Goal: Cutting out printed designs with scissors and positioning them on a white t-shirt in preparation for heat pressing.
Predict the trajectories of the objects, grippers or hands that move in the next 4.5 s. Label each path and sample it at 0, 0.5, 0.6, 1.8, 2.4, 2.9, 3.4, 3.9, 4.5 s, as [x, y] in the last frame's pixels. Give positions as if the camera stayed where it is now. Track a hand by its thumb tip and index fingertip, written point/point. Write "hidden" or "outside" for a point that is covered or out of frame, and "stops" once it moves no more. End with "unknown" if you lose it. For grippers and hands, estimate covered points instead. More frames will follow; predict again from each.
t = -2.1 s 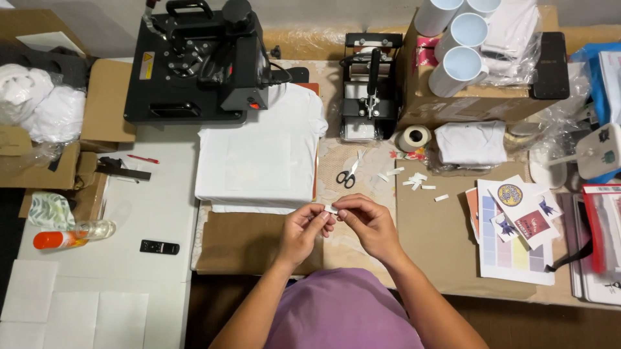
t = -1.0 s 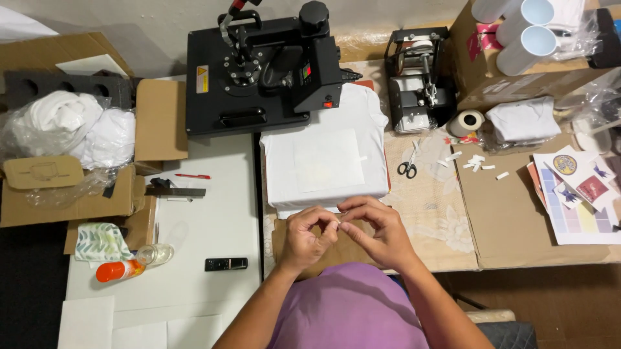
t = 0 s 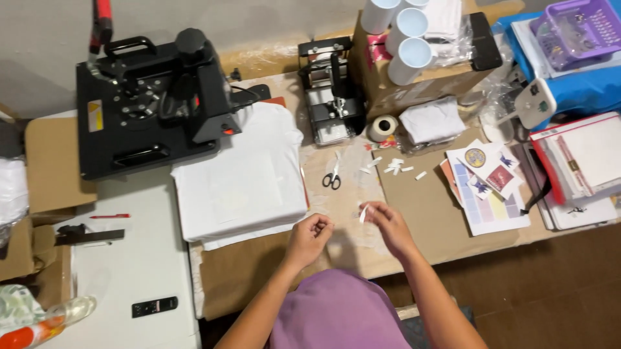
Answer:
small white tape strip: [327, 224] [342, 232] [342, 233] [241, 239] [243, 230] [247, 213] [243, 215] [242, 218] [245, 223]
white tape backing strip: [363, 213] [405, 147] [396, 157] hidden hidden hidden hidden hidden hidden
left hand: [330, 227]/[332, 226] [347, 236]/[349, 234] [347, 236]/[348, 233] [235, 246]/[237, 239] [245, 237]/[240, 237] [252, 221]/[250, 224] [246, 222]/[243, 227] [246, 223]/[242, 227] [248, 227]/[242, 233]
right hand: [367, 207]/[361, 205] [412, 145]/[398, 146] [402, 155]/[396, 155] [245, 236]/[241, 232] [248, 236]/[247, 222] [251, 214]/[247, 206] [247, 216]/[242, 209] [245, 215]/[246, 217] [259, 228]/[244, 220]

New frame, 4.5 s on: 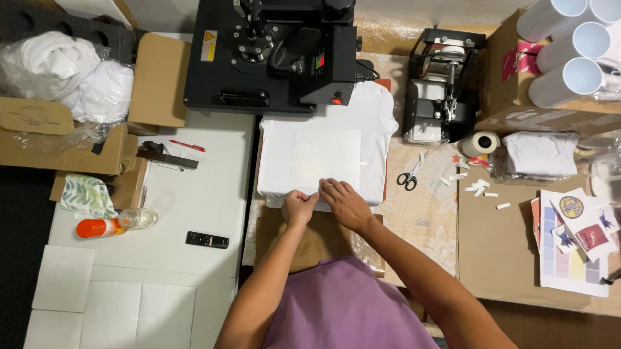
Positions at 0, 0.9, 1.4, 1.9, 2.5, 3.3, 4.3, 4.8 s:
left hand: [317, 196]/[309, 200] [317, 207]/[321, 188] [320, 201]/[321, 181] [309, 214]/[319, 199] [412, 240]/[420, 234] [434, 252]/[432, 248] [441, 215]/[437, 206] [452, 195]/[459, 185]
right hand: [332, 201]/[320, 189] [333, 211]/[331, 208] [332, 209]/[330, 207] [344, 211]/[342, 209] [472, 223]/[472, 215] [460, 178]/[462, 173] [480, 195]/[484, 185] [480, 209]/[480, 189]

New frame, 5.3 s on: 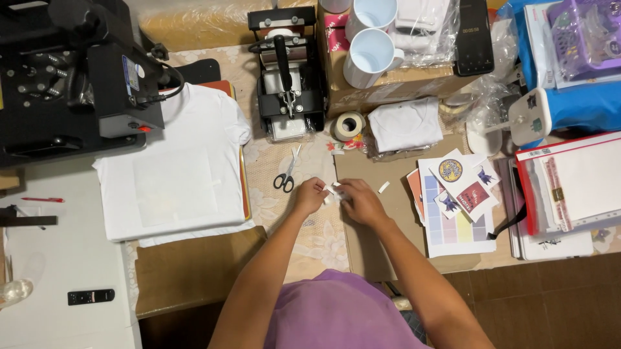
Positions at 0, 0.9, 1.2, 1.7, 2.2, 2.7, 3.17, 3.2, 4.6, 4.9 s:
small white tape strip: hidden hidden hidden hidden [324, 214] [294, 237] [216, 296] [211, 300] [238, 286] [308, 273]
left hand: [327, 192]/[325, 188] [319, 208]/[317, 190] [312, 214]/[307, 197] [311, 232]/[308, 222] [320, 213]/[324, 212] [293, 229]/[297, 229] [220, 286]/[228, 288] [214, 290]/[223, 293] [213, 286]/[212, 289] [276, 208]/[280, 210]
right hand: [343, 204]/[336, 189] [343, 211]/[343, 189] [328, 213]/[329, 194] [339, 209]/[334, 200] [327, 215]/[330, 203] [291, 247]/[289, 243] [211, 309]/[201, 311] [205, 314]/[195, 316] [250, 283]/[243, 282] [320, 272]/[317, 269]

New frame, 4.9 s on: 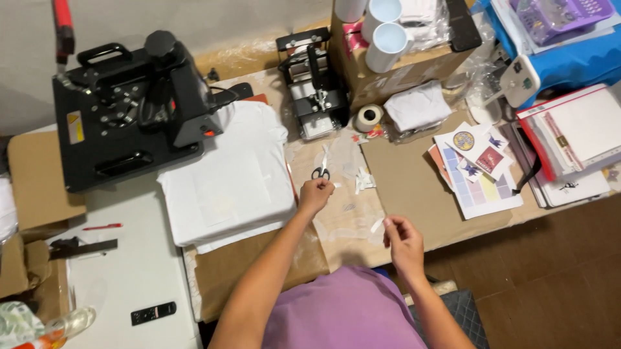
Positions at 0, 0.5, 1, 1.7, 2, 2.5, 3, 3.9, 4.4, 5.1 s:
small white tape strip: [377, 225] [393, 225] [356, 207] [243, 224] [232, 199] [221, 164] [218, 156] hidden hidden hidden
left hand: [330, 188]/[333, 190] [343, 154]/[344, 157] [347, 202]/[352, 202] [243, 228]/[232, 211] [231, 197]/[221, 190] [222, 177]/[214, 168] [218, 178]/[217, 161] [219, 174]/[219, 159] [223, 178]/[220, 168] [223, 181]/[221, 171]
right hand: [389, 221]/[385, 220] [401, 217]/[395, 218] [366, 206]/[360, 203] [248, 229]/[250, 221] [233, 204]/[237, 197] [225, 161]/[228, 161] [220, 157]/[222, 157] [227, 171]/[232, 167] [229, 167]/[217, 156] [227, 169]/[220, 156]

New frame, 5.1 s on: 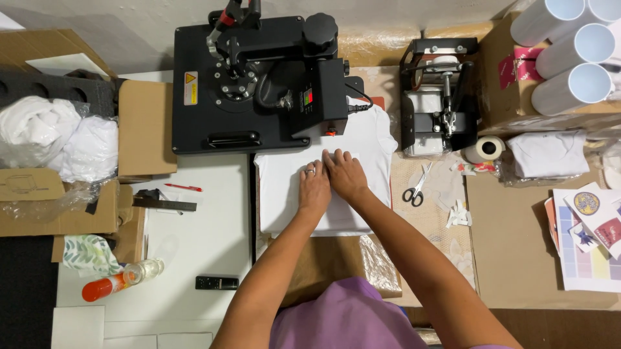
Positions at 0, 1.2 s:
left hand: [323, 180]/[322, 168] [305, 219]/[288, 198]
right hand: [331, 170]/[325, 154] [346, 212]/[363, 189]

